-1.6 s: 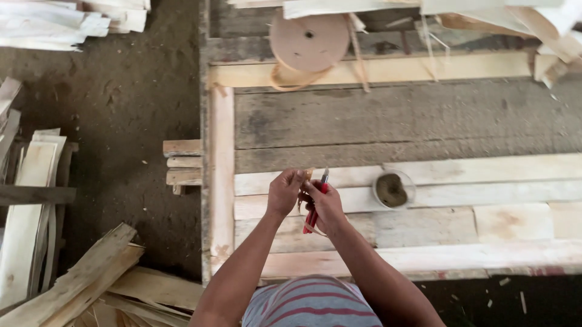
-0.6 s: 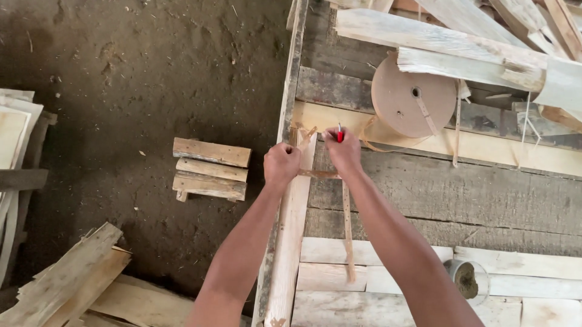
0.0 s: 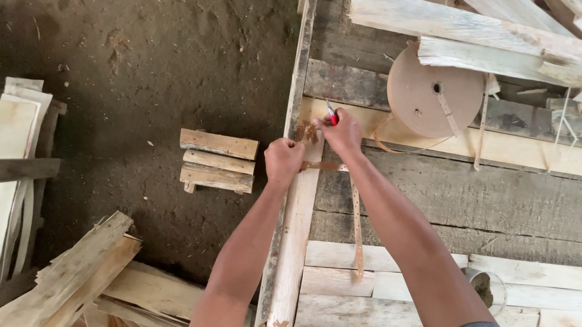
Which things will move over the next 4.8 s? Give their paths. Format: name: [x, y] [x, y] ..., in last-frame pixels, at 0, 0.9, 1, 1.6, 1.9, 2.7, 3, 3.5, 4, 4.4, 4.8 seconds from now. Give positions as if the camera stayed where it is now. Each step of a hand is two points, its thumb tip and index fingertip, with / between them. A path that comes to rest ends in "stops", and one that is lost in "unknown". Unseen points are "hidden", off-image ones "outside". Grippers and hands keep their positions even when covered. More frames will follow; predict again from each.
red utility knife: [334, 117] [328, 115] [328, 115] [328, 116] [324, 121] [313, 146] [315, 150] [321, 130] [319, 127] [330, 136] [326, 121]
strip of brown perforated tape: [352, 182] [348, 184] [349, 184] [345, 184] [344, 184] [353, 200] [354, 203] [345, 186] [340, 190] stops
left hand: [297, 150]/[303, 157] [300, 155]/[310, 133] [301, 156]/[310, 140] [300, 166]/[301, 166] [300, 165]/[300, 166] [301, 162]/[301, 163] [302, 161]/[301, 159] [301, 160]/[300, 163] [297, 188]/[297, 186] [300, 183]/[299, 182] [301, 183]/[299, 182]
right hand: [316, 125]/[326, 124] [315, 123]/[328, 121] [315, 123]/[327, 121] [315, 122]/[327, 120] [300, 137]/[325, 126] [309, 160]/[317, 158] [315, 163]/[321, 167] [301, 138]/[319, 137] [304, 140]/[317, 137] [307, 132]/[322, 133] [305, 130]/[322, 132]

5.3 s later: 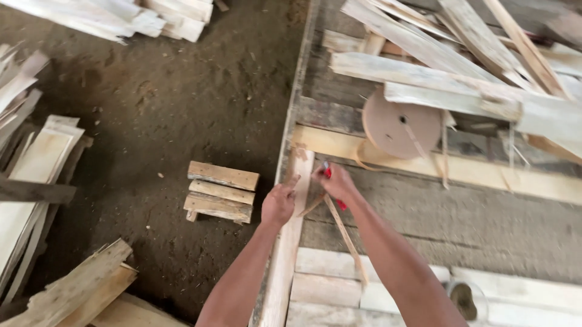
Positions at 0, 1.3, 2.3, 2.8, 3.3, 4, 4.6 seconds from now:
red utility knife: [333, 185] outside outside outside outside outside outside
strip of brown perforated tape: [334, 213] outside outside outside outside outside outside
clear plastic cup with dark sponge: [467, 301] [467, 301] [467, 301] [461, 303] outside outside outside
left hand: [296, 196]/[297, 194] outside/[529, 325] outside [455, 312]/outside outside outside outside
right hand: [314, 174]/[319, 176] outside outside outside outside outside outside

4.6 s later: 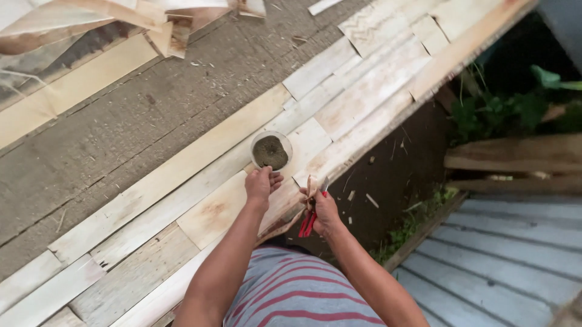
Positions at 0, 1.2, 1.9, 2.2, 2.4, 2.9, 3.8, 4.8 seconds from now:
red utility knife: [312, 213] [313, 187] [326, 185] [302, 169] [293, 164] [293, 163] [302, 168] [330, 191]
strip of brown perforated tape: [300, 209] [296, 190] [300, 168] [278, 150] [274, 141] [277, 146] [282, 152] [308, 182]
clear plastic cup with dark sponge: [271, 152] [264, 130] stops
left hand: [270, 167]/[271, 172] [277, 165]/[276, 165] [277, 144]/[277, 146] [258, 126]/[256, 129] [248, 131]/[238, 118] [276, 154]/[271, 135] [276, 160]/[271, 136] [290, 187]/[299, 169]
right hand: [309, 187]/[305, 188] [291, 179]/[299, 183] [303, 173]/[310, 180] [283, 157]/[288, 164] [277, 149]/[281, 156] [276, 148]/[280, 155] [285, 156]/[289, 162] [315, 189]/[317, 194]

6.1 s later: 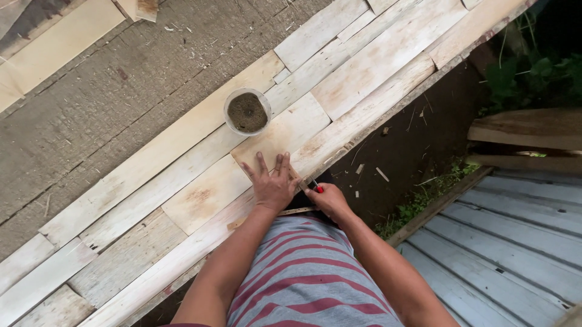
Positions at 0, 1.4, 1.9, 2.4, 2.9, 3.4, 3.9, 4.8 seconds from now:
red utility knife: [319, 190] [349, 192] [342, 183] [341, 167] [341, 163] [329, 186] [322, 187] [334, 192]
strip of brown perforated tape: [300, 209] [322, 190] [319, 197] [322, 199] [321, 197] [315, 202] [310, 197] [317, 203]
left hand: [297, 180]/[287, 153] [305, 220]/[308, 178] [309, 216]/[302, 172] [304, 213]/[300, 174] [300, 216]/[303, 175] [302, 217]/[302, 176] [300, 216]/[301, 176] [304, 216]/[302, 170]
right hand: [305, 193]/[311, 199] [338, 173]/[340, 174] [329, 172]/[333, 171] [316, 179]/[314, 177] [317, 177]/[315, 175] [312, 198]/[319, 188] [305, 195]/[317, 195] [320, 186]/[321, 187]

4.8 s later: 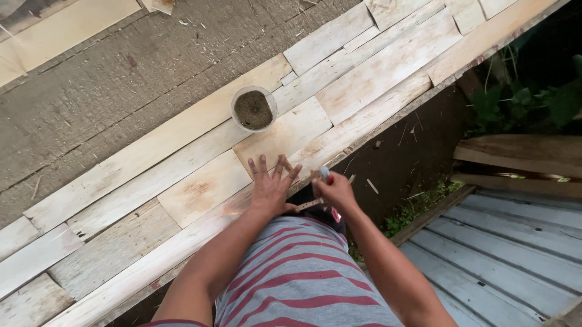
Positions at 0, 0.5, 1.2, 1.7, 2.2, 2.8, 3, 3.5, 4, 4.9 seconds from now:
red utility knife: [329, 191] [300, 140] [310, 164] [314, 167] [314, 165] [314, 165] [313, 164] [305, 159] [300, 157] [298, 153]
strip of brown perforated tape: [310, 203] [279, 141] [195, 161] stops
left hand: [298, 213]/[300, 168] [288, 162]/[285, 156] [260, 155]/[231, 128] [287, 169]/[247, 134] [282, 159]/[250, 132] [280, 155]/[255, 131] [281, 156]/[255, 132] [281, 156]/[256, 133] [275, 155]/[255, 131] [266, 160]/[256, 135]
right hand: [316, 184]/[316, 186] [284, 121]/[288, 122] [291, 176]/[301, 164] [293, 174]/[300, 161] [293, 177]/[303, 162] [292, 178]/[302, 161] [293, 177]/[301, 162] [296, 174]/[304, 162] [287, 166]/[302, 163] [290, 158]/[301, 158]

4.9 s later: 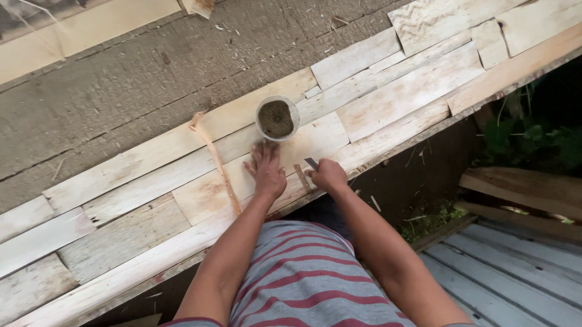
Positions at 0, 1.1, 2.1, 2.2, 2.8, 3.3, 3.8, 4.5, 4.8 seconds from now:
red utility knife: [316, 166] [301, 163] [349, 159] [357, 161] [410, 123] [427, 96] [418, 102] [456, 78] [468, 77]
strip of brown perforated tape: [216, 160] [212, 151] [288, 128] [302, 126] [368, 113] [410, 106] [412, 102] [430, 96] [429, 94]
clear plastic cup with dark sponge: [277, 119] [277, 120] [342, 124] [352, 125] [406, 89] [410, 66] [382, 74] stops
left hand: [283, 170]/[277, 144] [234, 177]/[214, 174] [294, 140]/[293, 136] [306, 139]/[304, 134] [376, 113]/[371, 104] [417, 105]/[407, 88] [418, 101]/[403, 79] [427, 109]/[418, 77] [409, 114]/[414, 88]
right hand: [308, 171]/[318, 172] [287, 142]/[296, 146] [347, 144]/[351, 144] [356, 144]/[361, 146] [410, 108]/[415, 109] [424, 81]/[426, 80] [412, 78]/[403, 87] [455, 54]/[453, 52] [471, 50]/[475, 51]

